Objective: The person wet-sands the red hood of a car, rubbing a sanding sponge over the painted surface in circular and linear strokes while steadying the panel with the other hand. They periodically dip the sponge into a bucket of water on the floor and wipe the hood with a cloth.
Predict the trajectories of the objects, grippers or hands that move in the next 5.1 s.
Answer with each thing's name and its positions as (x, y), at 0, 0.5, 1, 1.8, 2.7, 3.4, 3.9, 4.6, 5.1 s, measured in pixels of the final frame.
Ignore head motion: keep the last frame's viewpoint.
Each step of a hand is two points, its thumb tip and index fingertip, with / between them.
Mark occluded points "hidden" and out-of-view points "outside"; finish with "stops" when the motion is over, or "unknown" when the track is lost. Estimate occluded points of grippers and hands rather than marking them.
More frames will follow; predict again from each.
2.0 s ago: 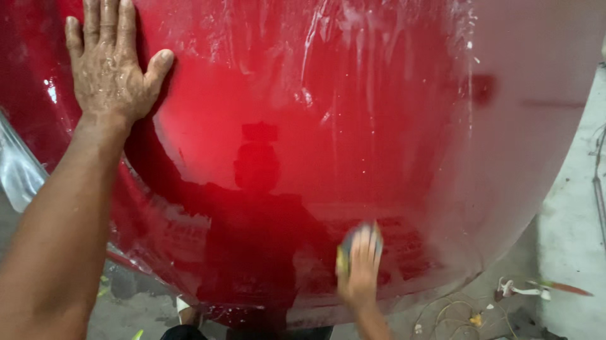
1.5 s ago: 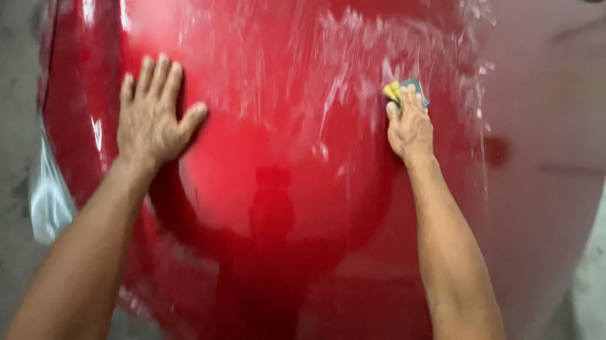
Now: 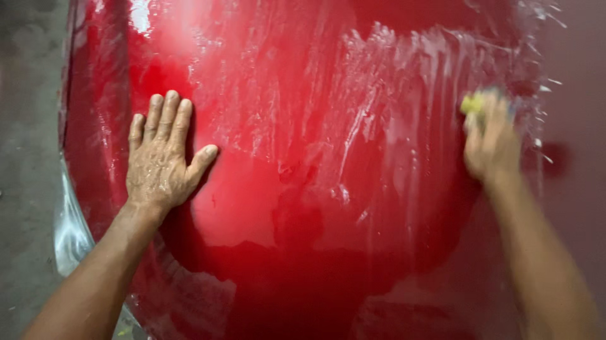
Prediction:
yellow sanding sponge with grey sandpaper: (487, 107) (485, 143) (458, 170) (380, 270) (361, 280) (354, 217) (350, 232) (341, 268) (330, 101)
left hand: (214, 147)/(182, 100) (213, 146)/(181, 100) (210, 145)/(178, 95) (214, 140)/(183, 94) (228, 137)/(196, 93) (232, 135)/(201, 92) stops
right hand: (472, 127)/(476, 109) (469, 160)/(486, 132) (447, 187)/(450, 168) (367, 278)/(383, 242) (342, 292)/(348, 265) (341, 235)/(349, 202) (338, 238)/(349, 202) (333, 272)/(332, 239) (319, 136)/(328, 100)

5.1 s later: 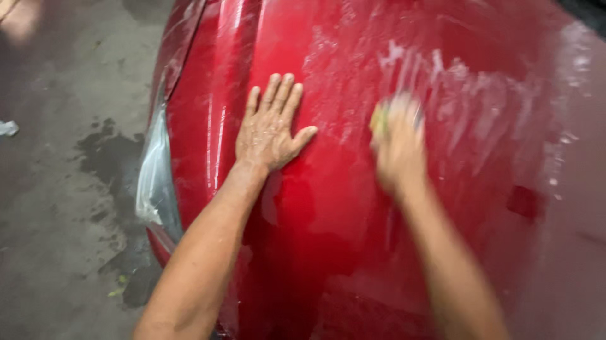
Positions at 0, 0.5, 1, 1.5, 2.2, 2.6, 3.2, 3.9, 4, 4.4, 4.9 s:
yellow sanding sponge with grey sandpaper: (397, 117) (416, 127) (379, 294) (424, 102) (432, 106) (416, 249) (417, 290) (421, 275) (419, 294) (464, 86) outside
left hand: (315, 126)/(296, 82) (313, 130)/(294, 86) (313, 127)/(293, 83) (310, 128)/(290, 85) (310, 127)/(290, 84) (311, 129)/(292, 84) (315, 131)/(295, 85) (313, 130)/(293, 83) (311, 131)/(292, 84) (310, 128)/(291, 80) (328, 155)/(316, 103)
right hand: (379, 144)/(394, 115) (400, 152)/(410, 127) (358, 295)/(383, 260) (407, 125)/(420, 105) (411, 130)/(435, 104) (396, 265)/(425, 236) (406, 284)/(426, 258) (408, 273)/(429, 246) (407, 291)/(429, 265) (446, 101)/(466, 82) outside

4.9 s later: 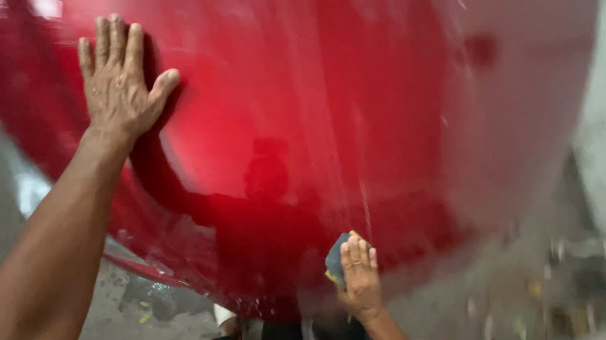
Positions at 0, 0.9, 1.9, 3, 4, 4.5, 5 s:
yellow sanding sponge with grey sandpaper: (347, 259) (456, 229) (380, 244) (341, 271) (359, 271) (360, 235) (351, 184)
left hand: (186, 73)/(143, 25) (348, 171)/(331, 117) (348, 172)/(334, 118) (224, 179)/(181, 135) (231, 178)/(188, 134) stops
right hand: (337, 260)/(347, 232) (433, 226)/(460, 226) (353, 250)/(386, 241) (321, 274)/(334, 246) (333, 265)/(355, 239) (339, 235)/(359, 210) (335, 203)/(354, 175)

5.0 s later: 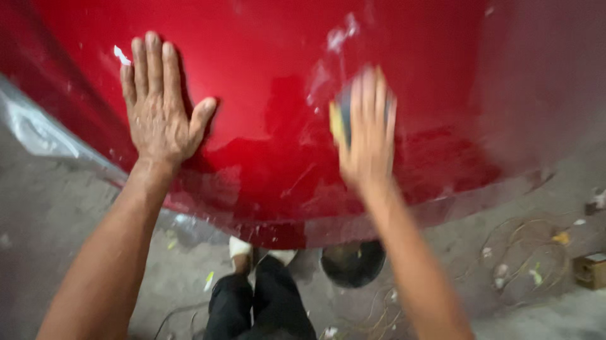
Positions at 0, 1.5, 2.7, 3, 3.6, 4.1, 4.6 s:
yellow sanding sponge with grey sandpaper: (360, 109) (377, 29) outside (334, 196) (321, 187) (322, 165) (307, 2)
left hand: (216, 98)/(165, 45) (211, 99)/(159, 46) (224, 97)/(178, 46) (230, 96)/(182, 43) (231, 94)/(181, 39) (234, 95)/(185, 40) (233, 100)/(188, 44)
right hand: (341, 131)/(363, 98) (358, 59)/(376, 17) (316, 41)/outside (322, 195)/(313, 166) (308, 190)/(302, 159) (305, 168)/(307, 125) (291, 40)/outside

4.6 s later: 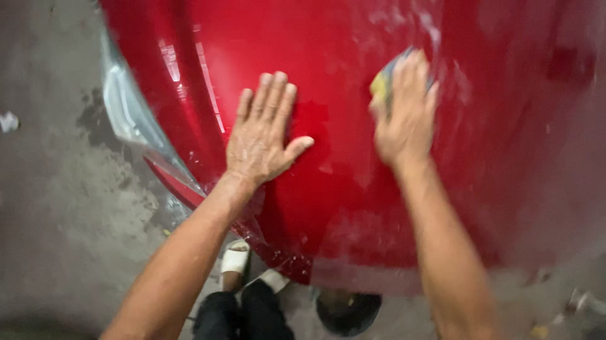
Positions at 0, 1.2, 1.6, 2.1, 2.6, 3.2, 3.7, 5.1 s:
yellow sanding sponge with grey sandpaper: (400, 80) (346, 331) (323, 334) hidden hidden hidden hidden hidden
bunch of grey sandpaper pieces and sponges: hidden hidden hidden hidden hidden (331, 296) (313, 297) (325, 308)
left hand: (312, 140)/(288, 84) (356, 305)/(349, 260) (323, 326)/(316, 315) (346, 286)/(351, 277) (335, 276)/(327, 273) (314, 287)/(311, 277) (334, 276)/(323, 275) (331, 268)/(324, 263)
right hand: (377, 105)/(402, 70) (344, 336)/(336, 332) outside/(321, 330) (338, 296)/(333, 299) (335, 288)/(330, 285) (316, 319)/(320, 310) (328, 293)/(326, 292) (338, 303)/(332, 296)

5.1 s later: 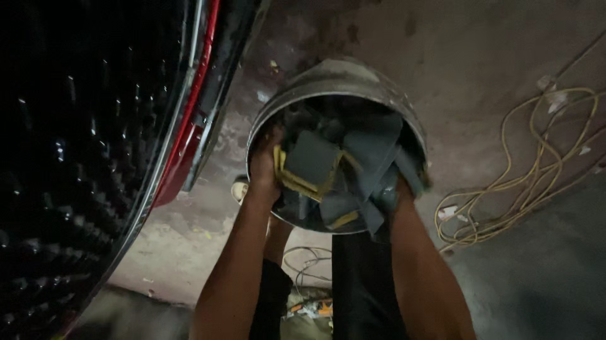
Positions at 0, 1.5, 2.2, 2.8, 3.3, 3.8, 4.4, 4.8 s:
purple cloth: hidden hidden (360, 272) hidden hidden hidden hidden outside
bunch of grey sandpaper pieces and sponges: (341, 170) (318, 173) stops
left hand: (278, 120)/(281, 111) (317, 153)/(314, 123) (262, 224)/(248, 194) (132, 319)/(129, 298) (131, 306)/(132, 287) outside/(95, 329) outside outside
right hand: (367, 130)/(358, 124) (342, 136)/(353, 139) (391, 311)/(387, 289) unknown

